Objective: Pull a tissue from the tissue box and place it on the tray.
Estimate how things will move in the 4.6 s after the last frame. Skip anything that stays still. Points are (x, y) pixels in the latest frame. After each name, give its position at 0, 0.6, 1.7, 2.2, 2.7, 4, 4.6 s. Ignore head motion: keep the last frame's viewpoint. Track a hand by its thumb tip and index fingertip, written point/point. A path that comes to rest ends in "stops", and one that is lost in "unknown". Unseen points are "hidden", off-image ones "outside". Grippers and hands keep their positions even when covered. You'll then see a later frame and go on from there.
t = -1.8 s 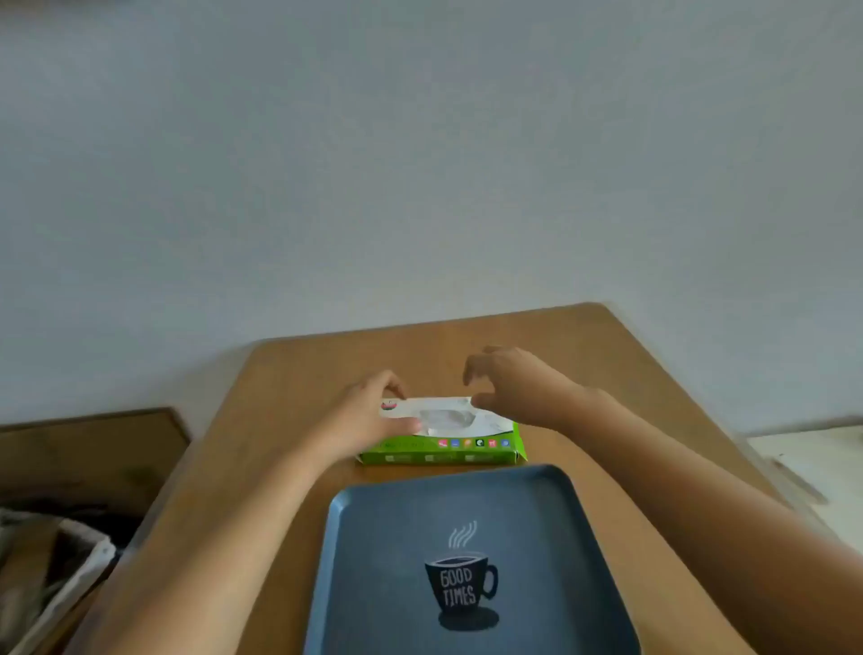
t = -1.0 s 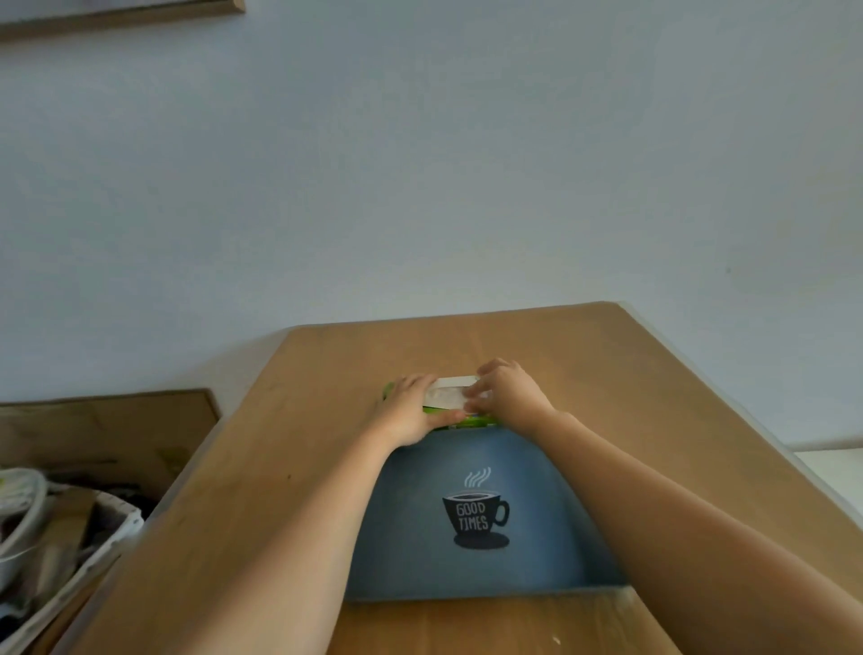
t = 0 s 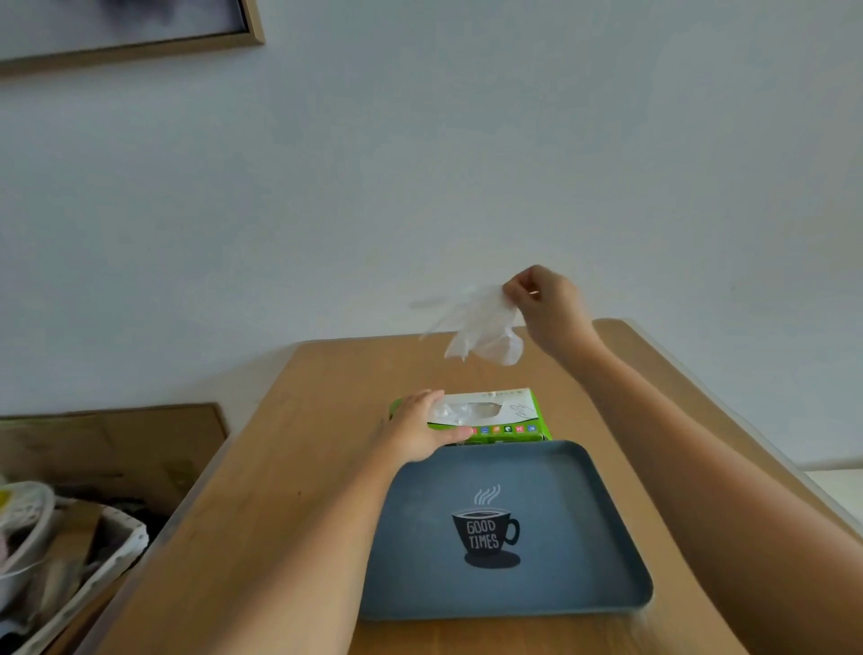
clear plastic glove: (483, 325) (544, 440) (474, 581) (437, 526) (498, 529) (485, 530) (493, 558)
left hand: (470, 429)/(441, 390) (488, 392)/(499, 395) (444, 521)/(407, 562) (350, 451)/(336, 466) (513, 526)/(508, 479) (485, 545)/(443, 467) (454, 419)/(429, 381)
right hand: (511, 284)/(509, 294) (524, 416)/(508, 417) (546, 558)/(518, 540) (502, 474)/(510, 494) (542, 476)/(535, 453) (541, 591)/(508, 522) (474, 417)/(466, 405)

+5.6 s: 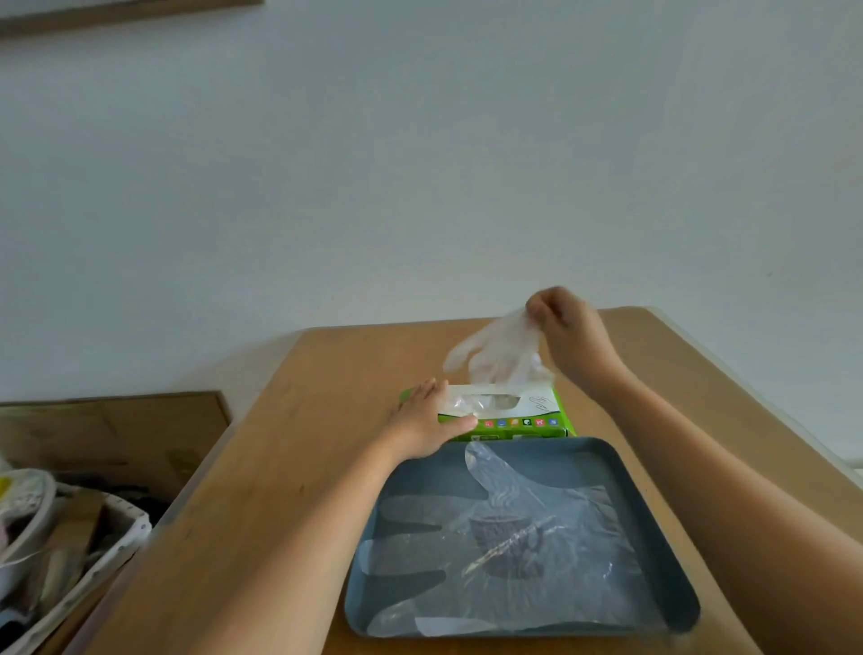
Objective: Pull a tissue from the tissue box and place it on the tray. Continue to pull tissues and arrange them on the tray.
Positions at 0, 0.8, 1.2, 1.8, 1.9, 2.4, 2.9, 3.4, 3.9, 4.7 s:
clear plastic glove: (502, 351) (554, 440) (508, 463) (485, 517) (486, 516) (517, 514) (507, 530) (508, 558) stops
left hand: (474, 418)/(443, 378) (516, 414)/(507, 418) (476, 459)/(464, 463) (403, 439)/(377, 451) (396, 412)/(377, 415) (551, 547)/(525, 471) (546, 592)/(500, 477) (459, 421)/(441, 386) (475, 410)/(452, 374) (479, 418)/(451, 374)
right hand: (535, 302)/(527, 312) (689, 462)/(581, 392) (580, 459)/(565, 473) (567, 501)/(575, 526) (570, 502)/(579, 527) (572, 502)/(577, 523) (548, 571)/(522, 495) (529, 419)/(520, 406) (484, 415)/(481, 414) (492, 375)/(505, 390)

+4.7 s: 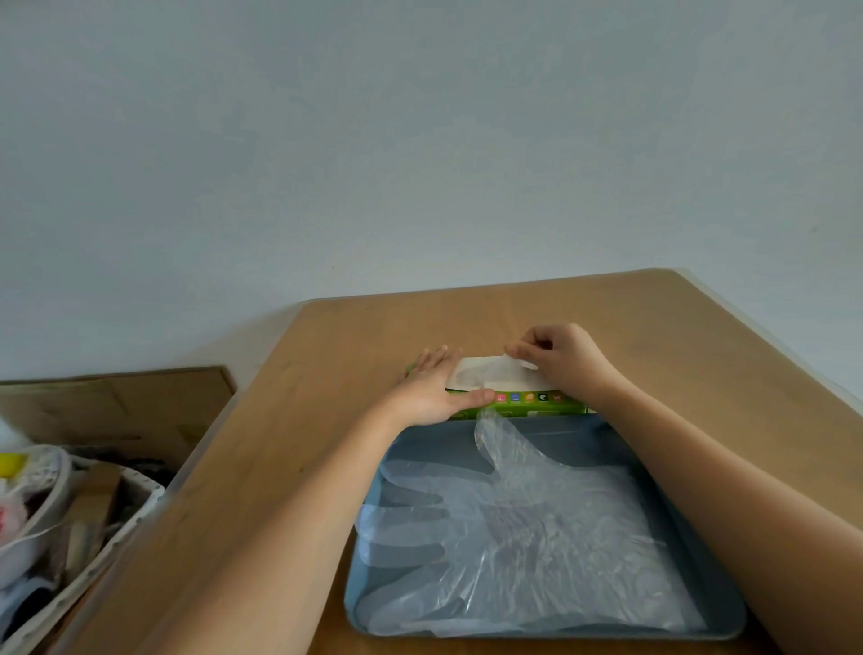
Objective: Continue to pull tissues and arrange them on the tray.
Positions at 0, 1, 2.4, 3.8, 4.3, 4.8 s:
clear plastic glove: (502, 369) (511, 337) (546, 456) (532, 510) (511, 499) (507, 514)
left hand: (491, 393)/(460, 346) (496, 393)/(468, 345) (535, 421)/(551, 440) (556, 495)/(559, 487) (572, 555)/(544, 464) (416, 582)/(429, 469)
right hand: (504, 347)/(519, 362) (546, 299)/(542, 325) (625, 433)/(597, 424) (605, 462)/(619, 497) (560, 507)/(537, 482) (586, 591)/(541, 478)

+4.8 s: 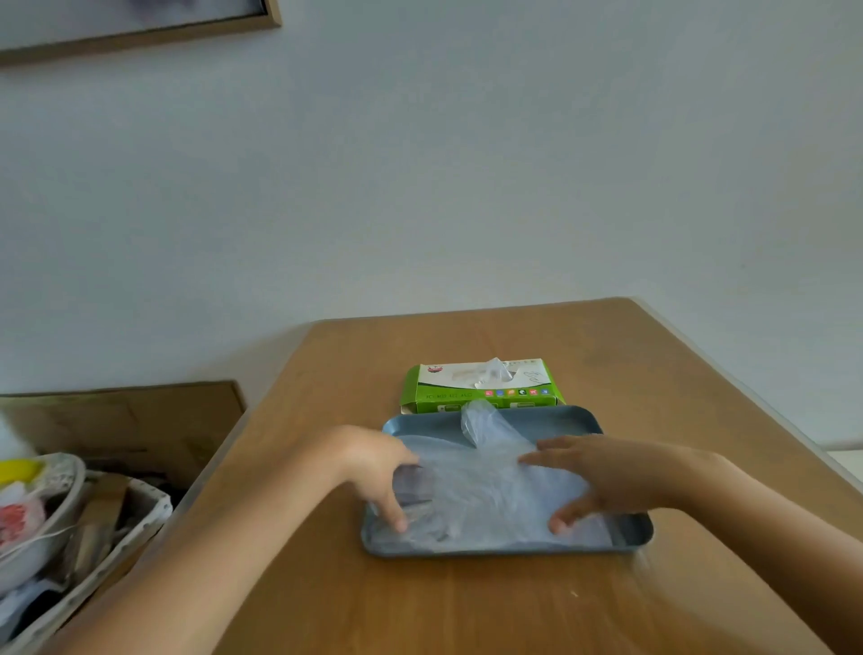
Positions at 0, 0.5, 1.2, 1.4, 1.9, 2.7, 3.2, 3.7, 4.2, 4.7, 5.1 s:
clear plastic glove: hidden hidden (538, 311) (555, 348) (617, 479) (503, 454) (502, 441) (496, 448) (492, 468) (534, 466) (546, 470)
left hand: (416, 523)/(425, 447) (468, 383)/(452, 361) (469, 390)/(459, 358) (485, 332)/(498, 341) (577, 443)/(580, 446) (479, 417)/(489, 414) (463, 424)/(472, 444) (446, 435)/(455, 459) (404, 433)/(409, 445) (505, 449)/(515, 423) (519, 439)/(531, 417)
right hand: (542, 522)/(513, 450) (484, 370)/(485, 356) (548, 268)/(539, 285) (556, 298)/(551, 326) (578, 399)/(596, 447) (610, 474)/(552, 441) (579, 423)/(560, 429) (602, 380)/(560, 424) (533, 427)/(531, 437) (503, 385)/(484, 407) (488, 403)/(476, 408)

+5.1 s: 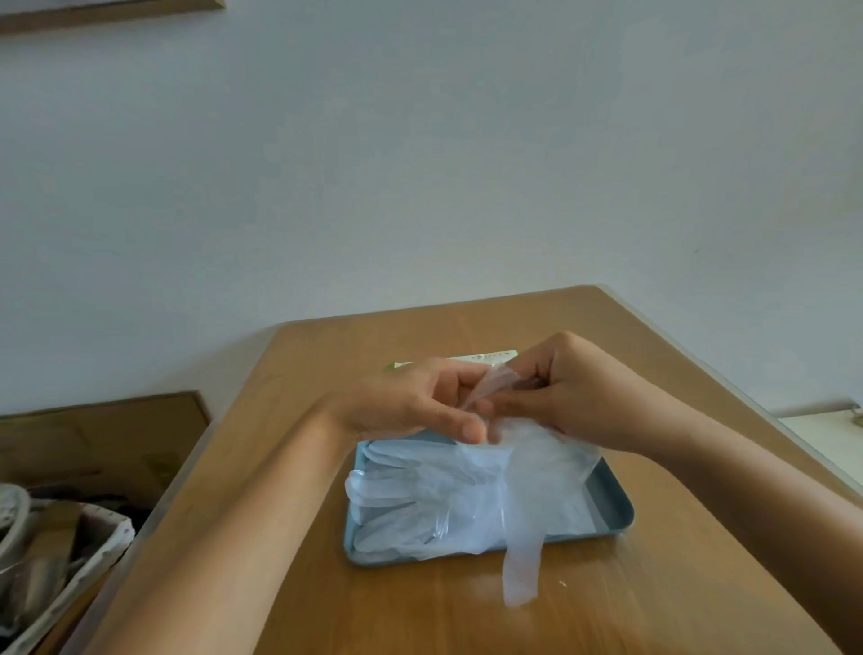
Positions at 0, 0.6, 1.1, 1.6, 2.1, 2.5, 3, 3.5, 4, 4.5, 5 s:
clear plastic glove: (533, 466) (456, 449) (478, 475) (469, 470) (473, 469) (482, 477) (478, 495) stops
clear plastic glove: hidden hidden hidden hidden hidden hidden hidden hidden (460, 375) (487, 312) (558, 431)
left hand: (504, 438)/(513, 412) (437, 393)/(431, 401) (419, 437)/(423, 421) (535, 470)/(544, 451) (510, 485)/(515, 436) (499, 501)/(462, 439) (415, 422)/(392, 392) (445, 389)/(424, 362) (441, 389)/(424, 356) (442, 391)/(431, 361) (534, 375)/(532, 386)
right hand: (471, 403)/(458, 408) (507, 393)/(517, 422) (540, 424)/(551, 444) (539, 437)/(544, 444) (535, 434)/(518, 400) (528, 500)/(506, 447) (507, 444)/(505, 413) (460, 384)/(445, 364) (466, 365)/(468, 370) (522, 267)/(519, 274) (529, 362)/(528, 391)

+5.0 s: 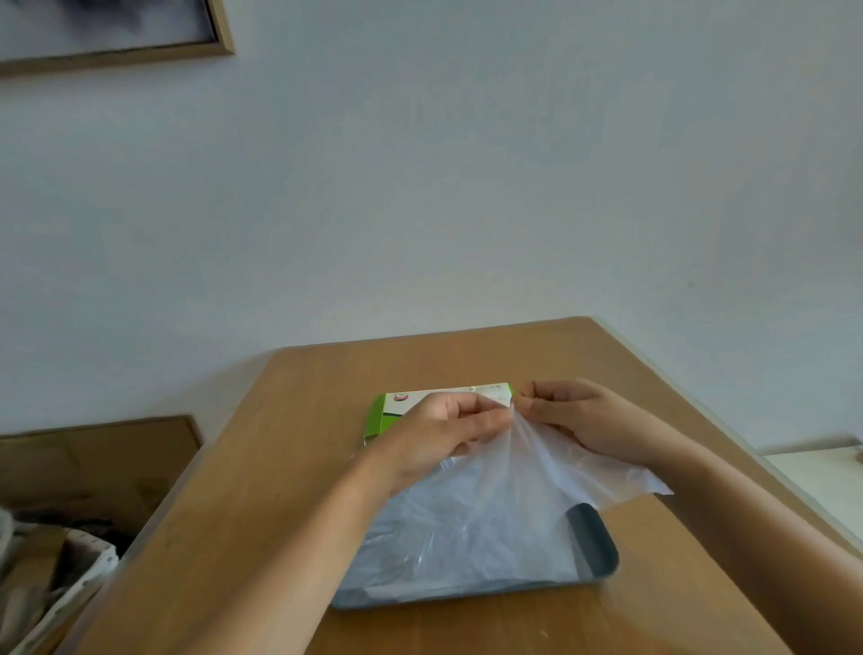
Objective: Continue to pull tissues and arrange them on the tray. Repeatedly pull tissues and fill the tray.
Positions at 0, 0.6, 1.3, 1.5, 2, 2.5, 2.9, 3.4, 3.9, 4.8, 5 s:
clear plastic glove: (539, 473) (479, 494) (445, 513) (448, 507) (474, 522) (470, 518) (467, 510) (460, 514) (462, 517) (461, 536) (461, 536)
left hand: (516, 415)/(516, 425) (472, 450)/(455, 456) (400, 480)/(389, 503) (378, 467)/(359, 494) (497, 511)/(489, 518) (435, 456)/(446, 403) (503, 486)/(503, 457) (505, 518)/(491, 465) (445, 545)/(413, 467) (434, 417)/(417, 386) (434, 417)/(418, 386)
right hand: (511, 401)/(511, 430) (524, 429)/(511, 435) (485, 468)/(491, 490) (490, 465)/(512, 488) (496, 470)/(519, 497) (499, 482)/(519, 494) (516, 476)/(538, 495) (509, 478)/(494, 458) (523, 564)/(491, 484) (453, 417)/(443, 408) (452, 414)/(448, 416)

